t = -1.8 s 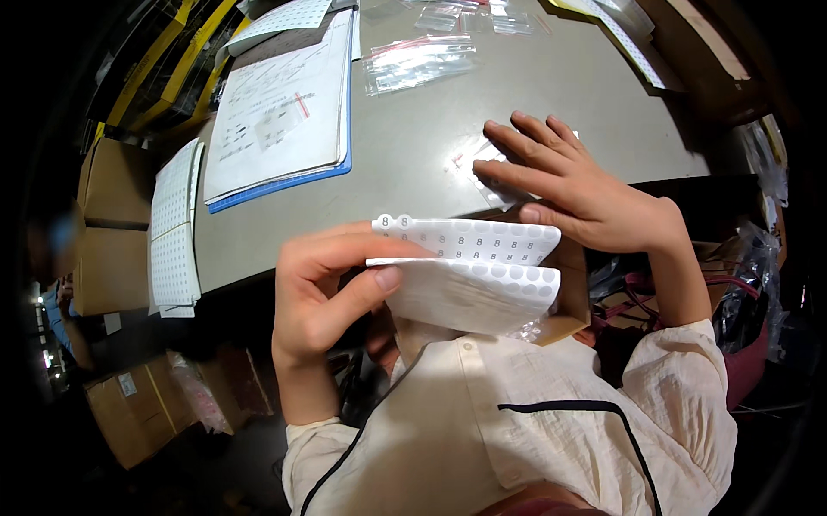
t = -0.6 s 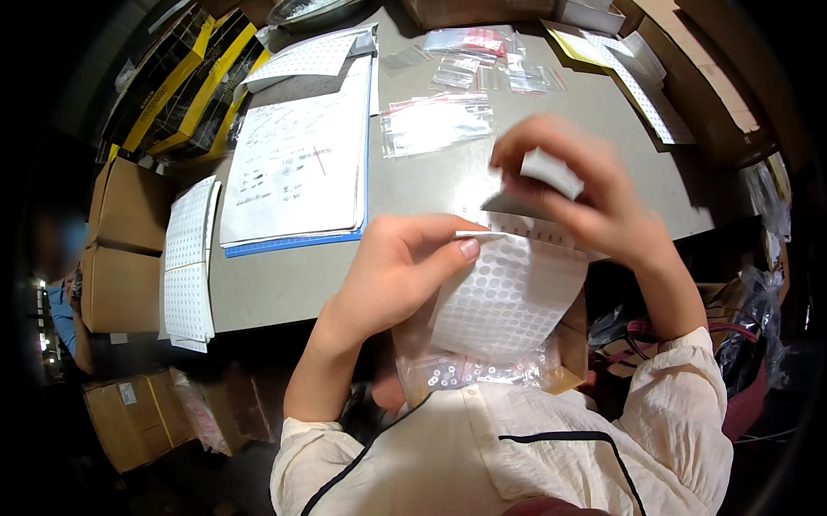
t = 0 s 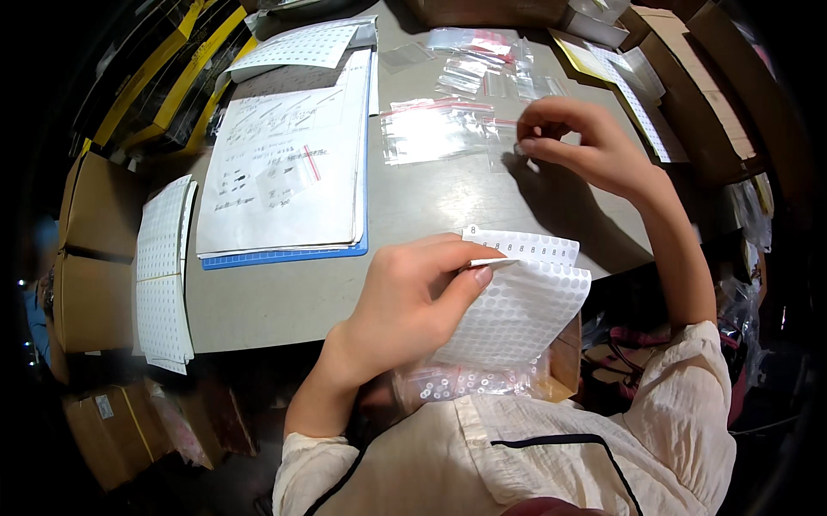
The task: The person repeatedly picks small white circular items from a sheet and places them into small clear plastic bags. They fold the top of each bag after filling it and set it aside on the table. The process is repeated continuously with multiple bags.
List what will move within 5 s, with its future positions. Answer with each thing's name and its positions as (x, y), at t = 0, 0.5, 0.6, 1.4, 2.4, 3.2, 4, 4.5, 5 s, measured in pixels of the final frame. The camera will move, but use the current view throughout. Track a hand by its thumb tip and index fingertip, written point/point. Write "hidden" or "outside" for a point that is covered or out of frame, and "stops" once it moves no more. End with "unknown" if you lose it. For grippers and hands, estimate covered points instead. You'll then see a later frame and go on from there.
white sticker sheet printed with 9s: (514, 313) (512, 313) (512, 315) (502, 326) (509, 289) (512, 357) (513, 332) (512, 335) (512, 341)
white sticker sheet printed with 8s: (527, 249) (523, 246) (526, 249) (473, 225) (473, 230) hidden (468, 233) (500, 227) hidden
small clear zip bag: (501, 142) (492, 125) (503, 130) (504, 140) (504, 140) hidden hidden hidden hidden
left hand: (475, 276)/(494, 264) (478, 276)/(494, 261) (478, 276)/(493, 261) (468, 269)/(487, 250) (475, 256)/(468, 268) (432, 356)/(448, 331) (469, 277)/(474, 264) (473, 278)/(467, 258) (481, 288)/(486, 280)
right hand: (526, 148)/(526, 141) (510, 140)/(519, 131) (512, 136)/(530, 125) (507, 272)/(496, 254) (536, 160)/(535, 145) (555, 293)/(560, 270) (547, 274)/(538, 252) (538, 297)/(523, 272) (508, 256)/(513, 238)

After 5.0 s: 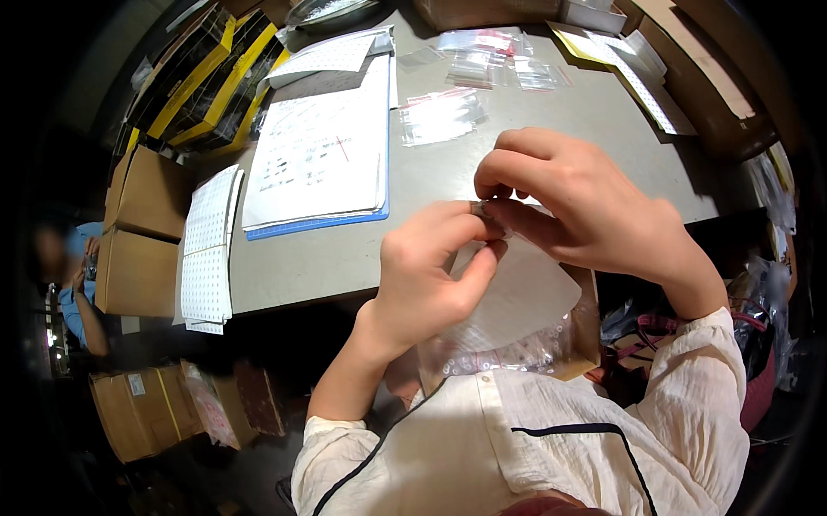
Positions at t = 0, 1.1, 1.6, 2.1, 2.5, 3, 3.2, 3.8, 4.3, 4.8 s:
white sticker sheet printed with 9s: (517, 294) (504, 290) (498, 281) (498, 272) (489, 271) (478, 271) (473, 271) (496, 264) (468, 272) (477, 241)
white sticker sheet printed with 8s: hidden (516, 220) (509, 214) (495, 190) (480, 188) (444, 188) (445, 191) (525, 205) (512, 232) (487, 169)
small clear zip bag: hidden (474, 145) (493, 150) (493, 150) (493, 150) (493, 150) (493, 150) (493, 153) hidden hidden
left hand: (486, 245)/(489, 236) (477, 245)/(475, 235) (469, 238)/(466, 229) (449, 221)/(444, 215) (451, 221)/(448, 207) (460, 222)/(461, 214) (461, 226)/(459, 216) (463, 238)/(459, 227) (385, 256)/(400, 233) (416, 229)/(414, 214)
right hand: (502, 209)/(504, 192) (503, 152)/(502, 140) (507, 155)/(519, 145) (554, 207)/(544, 167) (517, 234)/(498, 212) (497, 219)/(491, 188) (490, 216)/(483, 202) (519, 145)/(519, 134) (557, 257)/(536, 241) (567, 202)/(553, 174)

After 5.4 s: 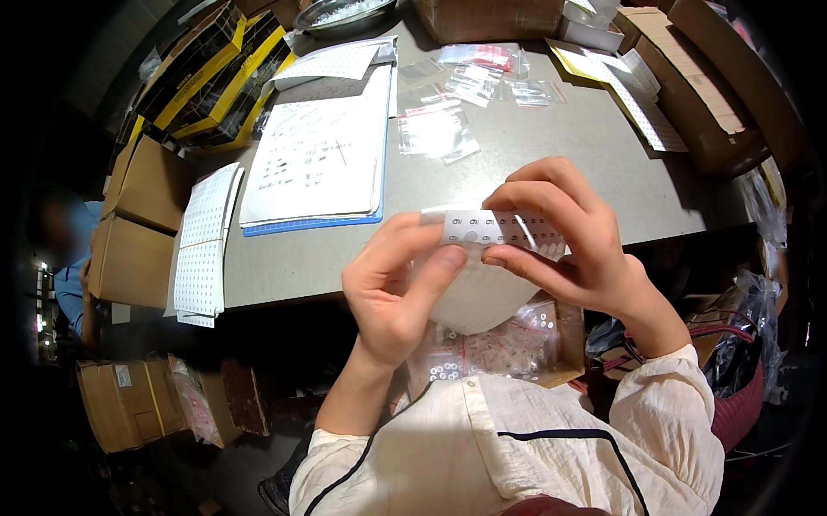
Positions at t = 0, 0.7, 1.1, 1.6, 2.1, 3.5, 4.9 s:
white sticker sheet printed with 9s: (488, 271) (477, 287) (468, 286) (465, 277) (486, 303) (467, 289) (448, 277)
white sticker sheet printed with 8s: (446, 212) (462, 216) (453, 219) (451, 215) (478, 241) (454, 222) (446, 207)
left hand: (457, 258)/(462, 238) (450, 251)/(452, 229) (444, 244)/(443, 232) (421, 248)/(419, 236) (444, 274)/(447, 254) (425, 250)/(437, 230) (419, 232)/(420, 217)
right hand: (493, 252)/(494, 205) (490, 259)/(487, 232) (491, 249)/(494, 234) (529, 222)/(524, 235) (509, 264)/(487, 215) (505, 218)/(496, 195) (500, 167)/(517, 156)

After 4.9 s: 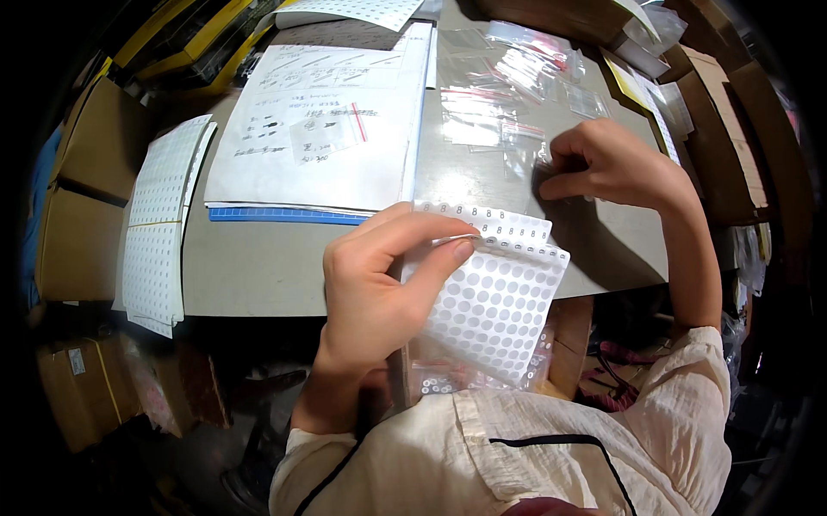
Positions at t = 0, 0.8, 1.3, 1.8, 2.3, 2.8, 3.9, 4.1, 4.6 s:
white sticker sheet printed with 8s: (498, 223) (497, 216) (499, 217) (502, 221) (458, 217) (500, 223) (497, 220) (455, 212) (489, 212)
small clear zip bag: (527, 155) (546, 175) (546, 175) (546, 175) (546, 175) hidden hidden hidden hidden
small clear zip bag: hidden (507, 126) (507, 126) (507, 126) (507, 126) (540, 160) (549, 179) stops
right hand: (545, 178)/(562, 169) (513, 89)/(505, 74) (525, 98)/(533, 74) (581, 167)/(584, 154) (503, 224)/(505, 210) (555, 160)/(557, 150) (512, 150)/(522, 131) (492, 214)/(493, 197) (496, 130)/(497, 120)

